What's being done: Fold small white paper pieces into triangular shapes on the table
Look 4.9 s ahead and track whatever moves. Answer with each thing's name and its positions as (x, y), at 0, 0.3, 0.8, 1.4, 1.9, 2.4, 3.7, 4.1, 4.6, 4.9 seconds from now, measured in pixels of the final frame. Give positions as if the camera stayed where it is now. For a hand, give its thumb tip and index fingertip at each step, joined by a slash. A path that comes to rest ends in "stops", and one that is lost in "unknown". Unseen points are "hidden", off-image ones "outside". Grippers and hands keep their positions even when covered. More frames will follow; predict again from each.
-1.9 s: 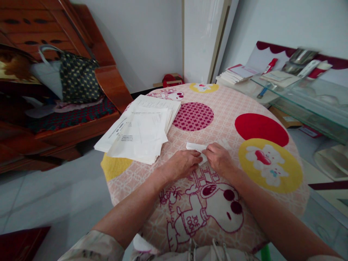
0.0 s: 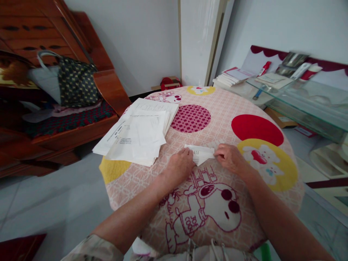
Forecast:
left hand: (194, 163)/(191, 156) (193, 163)/(192, 156) (193, 153)/(193, 155) (195, 159)/(194, 161) (192, 158)/(193, 158) (194, 158)/(195, 160) (196, 165)/(199, 161) (196, 164)/(196, 163) (189, 157)/(188, 161) (188, 156)/(187, 159)
right hand: (220, 155)/(216, 160) (212, 161)/(200, 155) (206, 152)/(205, 157) (204, 160)/(205, 162) (214, 155)/(216, 156) (204, 160)/(202, 160) (213, 156)/(210, 154) (205, 163)/(202, 164) (209, 155)/(209, 160) (210, 154)/(211, 158)

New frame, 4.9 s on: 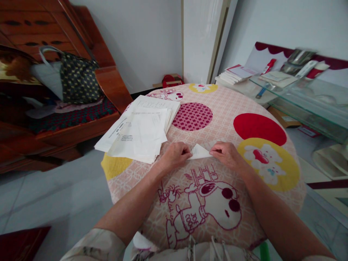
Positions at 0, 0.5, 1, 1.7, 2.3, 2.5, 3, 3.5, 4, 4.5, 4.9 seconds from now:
left hand: (189, 154)/(188, 157) (190, 154)/(188, 156) (190, 152)/(187, 156) (189, 153)/(187, 154) (189, 154)/(187, 154) (189, 154)/(187, 154) (189, 153)/(187, 154) (194, 157)/(201, 158) (195, 160)/(205, 156) (194, 160)/(203, 157) (193, 160)/(202, 157)
right hand: (211, 152)/(212, 157) (210, 152)/(212, 156) (211, 151)/(212, 155) (210, 150)/(211, 154) (211, 150)/(212, 154) (211, 151)/(212, 154) (211, 151)/(212, 154) (211, 150)/(211, 153) (213, 146)/(209, 148) (208, 153)/(203, 153) (221, 150)/(216, 151)

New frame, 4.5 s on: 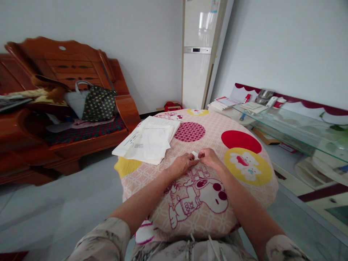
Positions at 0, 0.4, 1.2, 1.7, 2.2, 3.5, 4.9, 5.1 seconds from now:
left hand: (191, 164)/(198, 163) (190, 165)/(197, 163) (182, 164)/(183, 168) (189, 161)/(189, 162) (193, 153)/(194, 153) (181, 150)/(183, 150) (193, 153)/(193, 150) (193, 153)/(194, 150)
right hand: (202, 159)/(198, 159) (213, 157)/(208, 158) (202, 159)/(197, 160) (200, 160)/(198, 162) (200, 153)/(198, 158) (203, 152)/(203, 156) (198, 153)/(196, 153) (197, 153)/(197, 156)

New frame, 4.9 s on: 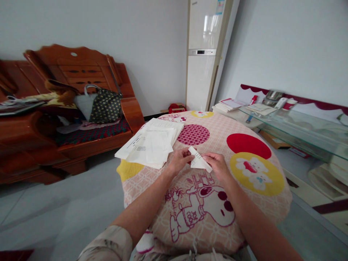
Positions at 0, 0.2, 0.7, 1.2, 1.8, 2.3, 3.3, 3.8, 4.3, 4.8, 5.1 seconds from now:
small folded white paper: (199, 160) (199, 161) (197, 162) (198, 161) (202, 164) (202, 166) (200, 167) (200, 167) (201, 164) (203, 169) (201, 168)
left hand: (196, 157)/(196, 154) (197, 157)/(197, 154) (196, 157)/(197, 154) (196, 157)/(197, 156) (202, 159)/(205, 155) (203, 165)/(206, 158) (203, 162)/(202, 156) (203, 160)/(202, 158) (200, 161)/(199, 163) (201, 163)/(200, 165) (201, 157)/(200, 156)
right hand: (202, 157)/(200, 158) (201, 158)/(201, 161) (199, 159)/(198, 164) (201, 159)/(199, 160) (205, 158)/(205, 159) (205, 159)/(207, 162) (203, 159)/(203, 162) (203, 159)/(202, 162) (201, 158)/(204, 164) (203, 161)/(209, 165) (202, 161)/(204, 165)

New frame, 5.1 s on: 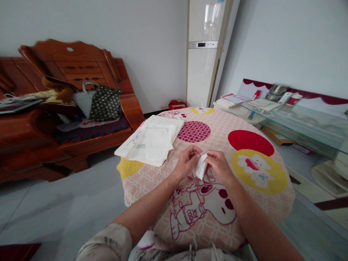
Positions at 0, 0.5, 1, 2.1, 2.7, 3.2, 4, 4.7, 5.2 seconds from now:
small folded white paper: (201, 166) (200, 166) (201, 165) (199, 171) (205, 158) (196, 156) (199, 159) (202, 164) (202, 165)
left hand: (202, 154)/(200, 154) (202, 155)/(201, 154) (202, 155)/(200, 153) (203, 156)/(197, 160) (202, 156)/(198, 162) (192, 150)/(188, 155) (199, 157)/(198, 159) (206, 161)/(201, 156) (202, 159)/(200, 160)
right hand: (203, 159)/(205, 163) (201, 160)/(205, 165) (205, 155)/(207, 162) (201, 158)/(204, 166) (212, 147)/(213, 153) (215, 153)/(211, 149) (204, 157)/(202, 158) (206, 155)/(206, 159) (204, 155)/(204, 158)

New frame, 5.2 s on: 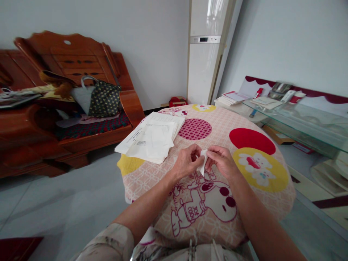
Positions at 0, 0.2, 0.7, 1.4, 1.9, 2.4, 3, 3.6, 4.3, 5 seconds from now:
left hand: (204, 157)/(201, 157) (203, 158)/(201, 158) (201, 159)/(200, 160) (205, 155)/(200, 159) (205, 155)/(201, 159) (206, 156)/(200, 160) (205, 154)/(199, 160) (204, 155)/(198, 159) (202, 165)/(201, 167) (198, 166)/(199, 165)
right hand: (206, 153)/(206, 156) (204, 154)/(205, 157) (203, 157)/(207, 160) (203, 157)/(206, 161) (205, 154)/(206, 161) (204, 155)/(206, 163) (204, 158)/(207, 165) (204, 159)/(206, 164) (213, 169)/(211, 168) (208, 165)/(209, 167)

